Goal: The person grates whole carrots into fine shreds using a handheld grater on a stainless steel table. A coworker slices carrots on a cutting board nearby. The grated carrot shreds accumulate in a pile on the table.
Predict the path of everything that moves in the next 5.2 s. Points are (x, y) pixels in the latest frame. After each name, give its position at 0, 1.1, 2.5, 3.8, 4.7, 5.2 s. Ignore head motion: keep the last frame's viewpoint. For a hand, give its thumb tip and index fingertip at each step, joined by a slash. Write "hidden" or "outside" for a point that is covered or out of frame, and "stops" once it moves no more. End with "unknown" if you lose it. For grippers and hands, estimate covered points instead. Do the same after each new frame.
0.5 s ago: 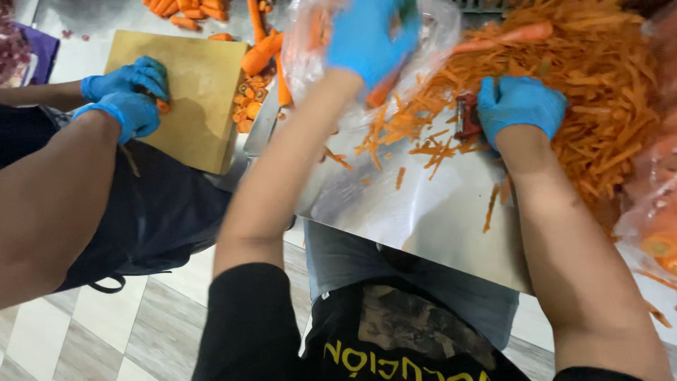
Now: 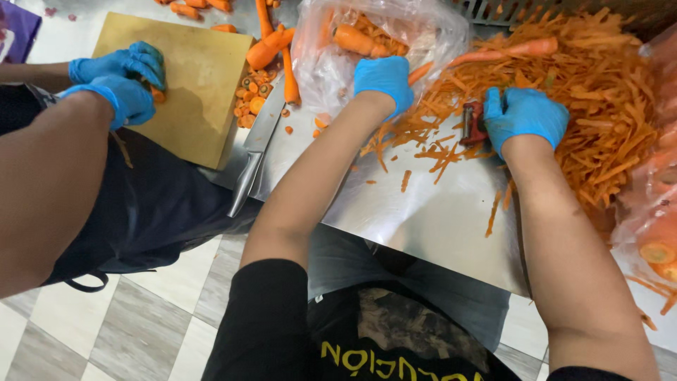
small whole carrot: (417, 75) (458, 108) (453, 103) (449, 119) (459, 107) (453, 95)
red handheld peeler: (474, 123) (480, 119) (496, 113) (480, 124) (495, 117) (486, 118)
left hand: (402, 85)/(399, 78) (471, 112)/(457, 122) (439, 101)/(424, 105) (443, 137)/(431, 127) (444, 123)/(435, 110) (448, 95)/(437, 91)
right hand: (491, 91)/(506, 110) (497, 93)/(504, 118) (520, 82)/(526, 108) (514, 87)/(516, 112) (530, 82)/(534, 108) (519, 88)/(521, 116)

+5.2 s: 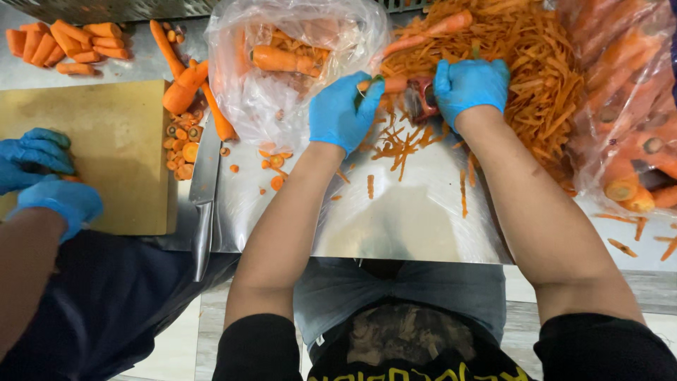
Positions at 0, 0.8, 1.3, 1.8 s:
small whole carrot: (385, 86) (387, 94) (390, 100) (383, 99)
left hand: (380, 87)/(369, 85) (373, 81)/(367, 107) (384, 94)/(376, 105) (374, 87)/(369, 102)

